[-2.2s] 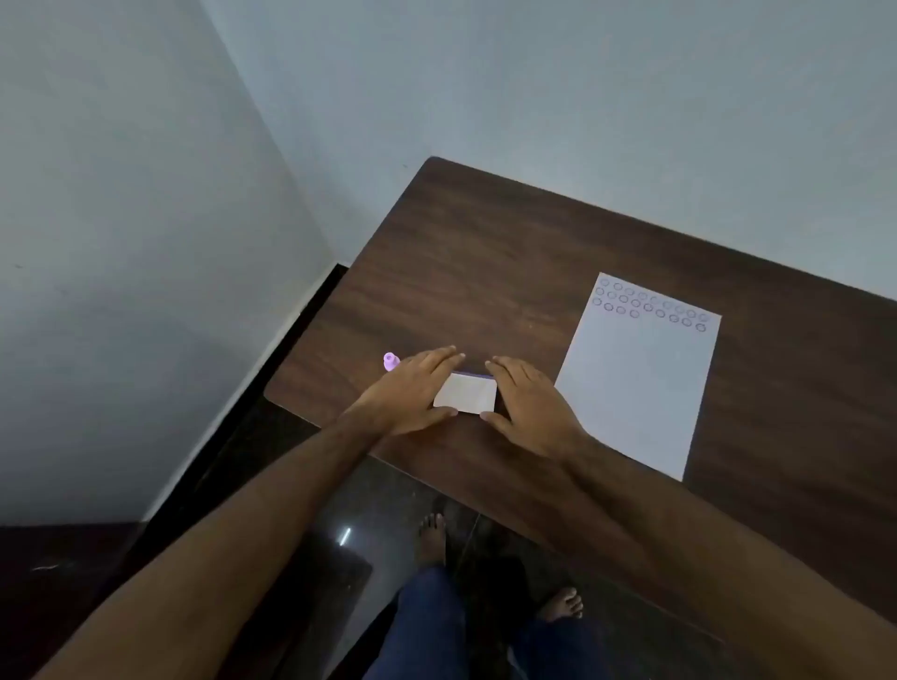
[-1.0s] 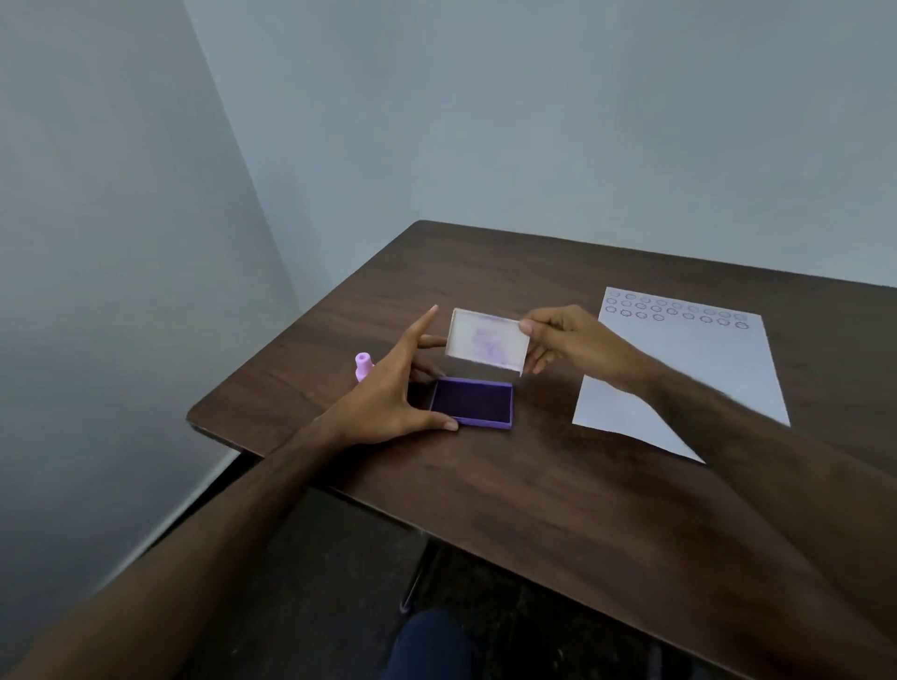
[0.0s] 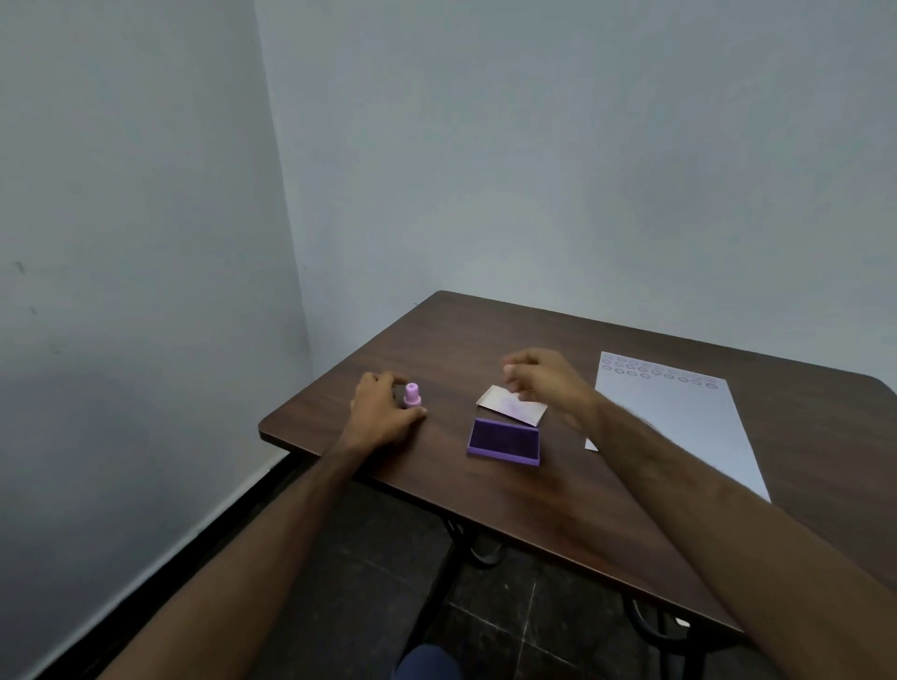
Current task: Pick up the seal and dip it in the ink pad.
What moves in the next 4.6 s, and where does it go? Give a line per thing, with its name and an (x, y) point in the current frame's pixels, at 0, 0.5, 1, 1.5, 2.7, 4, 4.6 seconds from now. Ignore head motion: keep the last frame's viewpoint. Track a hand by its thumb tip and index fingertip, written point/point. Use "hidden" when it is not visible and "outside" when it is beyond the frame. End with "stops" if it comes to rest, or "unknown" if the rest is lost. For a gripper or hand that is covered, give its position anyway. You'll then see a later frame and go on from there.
small pink seal stamp: (412, 394) (418, 389) (463, 353) (534, 386) (494, 434) (494, 432) (526, 404)
round pink seal cap: (412, 404) (417, 404) (421, 404) (437, 415) hidden hidden hidden
left hand: (424, 411)/(404, 385) (419, 399)/(410, 395) (430, 410)/(421, 406) (450, 419)/(445, 396) (502, 455)/(490, 423) (503, 456)/(489, 425) (505, 455)/(494, 418)
right hand: (512, 374)/(507, 370) (408, 396)/(419, 390) (465, 348)/(467, 352) (542, 381)/(530, 385) (494, 427)/(495, 428) (495, 430)/(489, 427) (527, 410)/(524, 403)

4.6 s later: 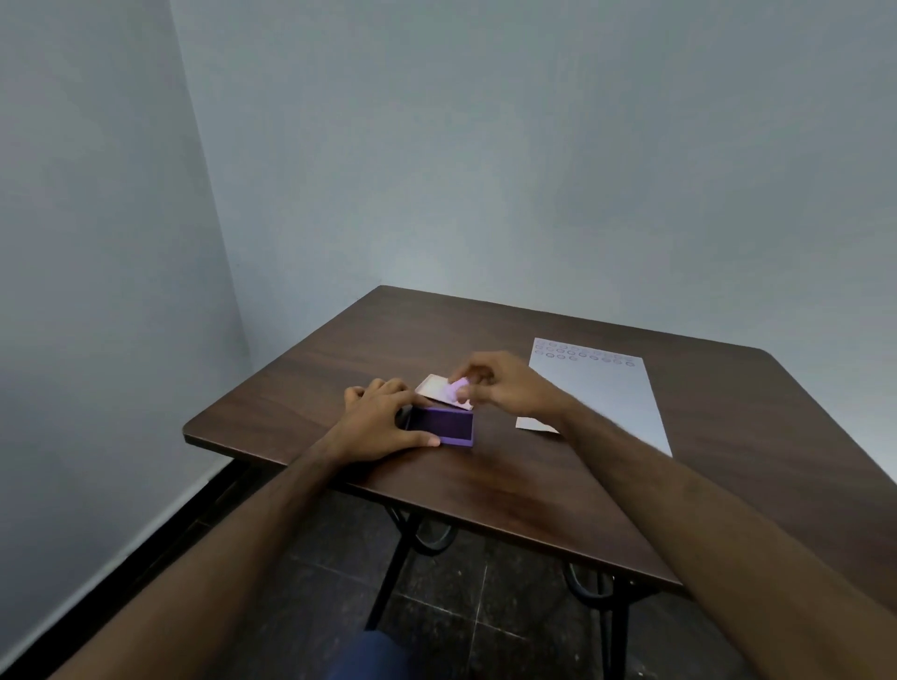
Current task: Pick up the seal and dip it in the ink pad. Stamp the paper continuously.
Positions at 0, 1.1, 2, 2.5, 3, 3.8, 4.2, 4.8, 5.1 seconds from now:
small pink seal stamp: (457, 388) (640, 437) (682, 454) (629, 452) (605, 465) stops
white paper sheet with stamp marks: (596, 391) (614, 430) (713, 547) (687, 524) stops
left hand: (438, 438)/(429, 404) (569, 437)/(570, 413) (589, 498)/(592, 473) (596, 480)/(604, 457) (576, 468)/(592, 433) (556, 454)/(583, 426) (554, 455)/(582, 439) stops
right hand: (458, 394)/(455, 387) (648, 440)/(645, 437) (690, 466)/(676, 452) (634, 450)/(626, 448) (595, 467)/(607, 464) (593, 470)/(607, 466) (593, 477)/(575, 456) (601, 476)/(595, 466) (600, 477)/(590, 463)

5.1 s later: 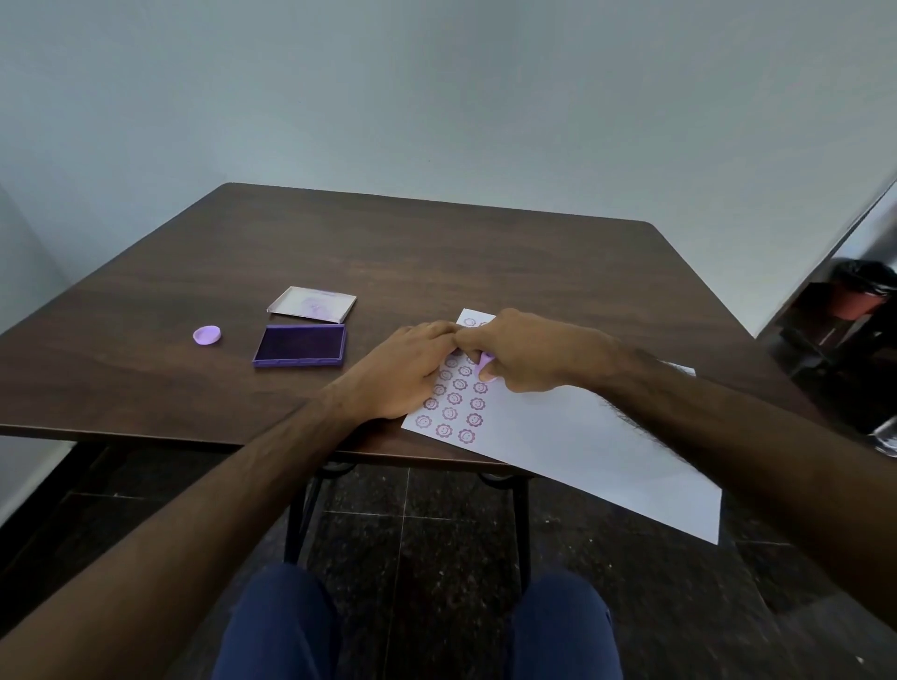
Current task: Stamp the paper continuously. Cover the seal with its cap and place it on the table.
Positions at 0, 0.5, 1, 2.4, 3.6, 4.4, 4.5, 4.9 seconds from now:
small pink seal stamp: (485, 365) (484, 365) (486, 364) (349, 289) (257, 322) (178, 299) (185, 304) (170, 304)
round pink seal cap: (206, 335) (206, 335) (206, 335) (199, 334) (235, 328) (185, 311) (190, 316) hidden
left hand: (438, 362)/(467, 336) (437, 361)/(468, 335) (438, 361)/(466, 337) (217, 333)/(207, 326) (268, 348)/(247, 313) (187, 286)/(184, 314) (189, 296)/(183, 322) (200, 294)/(184, 266)
right hand: (486, 373)/(473, 360) (481, 374)/(469, 362) (482, 375)/(471, 363) (365, 284)/(340, 290) (258, 320)/(263, 314) (309, 270)/(308, 272) (320, 281)/(319, 284) (338, 282)/(336, 283)

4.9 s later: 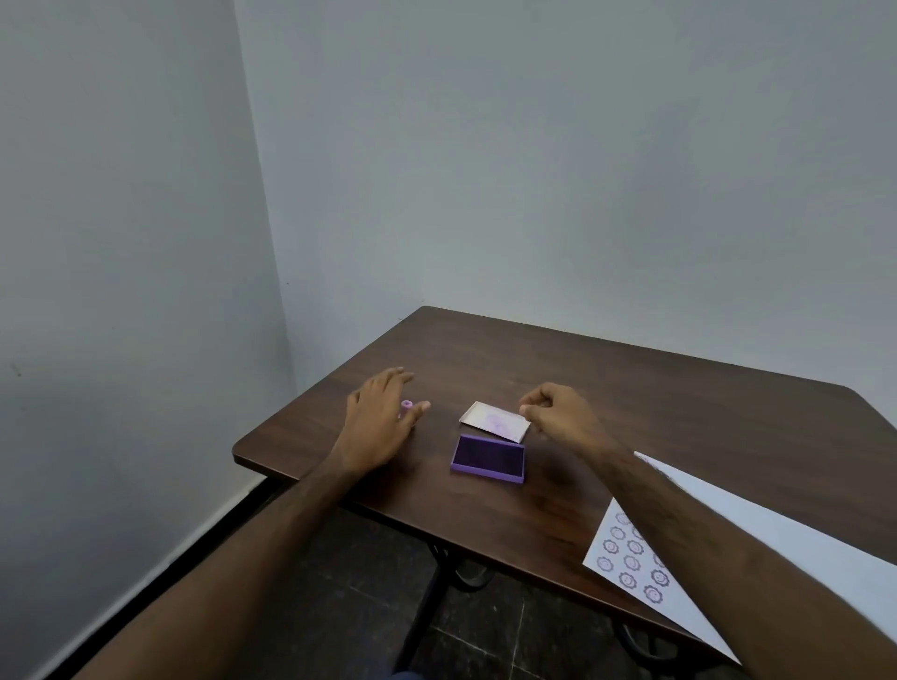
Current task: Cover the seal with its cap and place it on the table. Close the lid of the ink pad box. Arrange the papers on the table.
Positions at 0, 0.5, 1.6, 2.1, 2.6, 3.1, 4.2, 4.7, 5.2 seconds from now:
white ink pad lid: (495, 421) (496, 420) (496, 417) (495, 426) (491, 441) (489, 460) stops
white paper sheet with stamp marks: (764, 566) (764, 566) (764, 566) (764, 566) (764, 566) (764, 566) (800, 625) (748, 587) (671, 477)
left hand: (422, 402)/(412, 378) (455, 404)/(450, 411) (461, 421)/(459, 410) (455, 425)/(452, 421) (447, 436)/(448, 434) (461, 466)/(467, 439) (621, 535)/(630, 502) (720, 587)/(704, 550) (645, 475)/(627, 436)
right hand: (525, 409)/(522, 409) (544, 430)/(532, 436) (537, 424)/(531, 416) (529, 436)/(526, 427) (532, 449)/(514, 439) (527, 467)/(515, 449) (668, 489)/(650, 459) (763, 558)/(735, 516) (679, 482)/(692, 455)

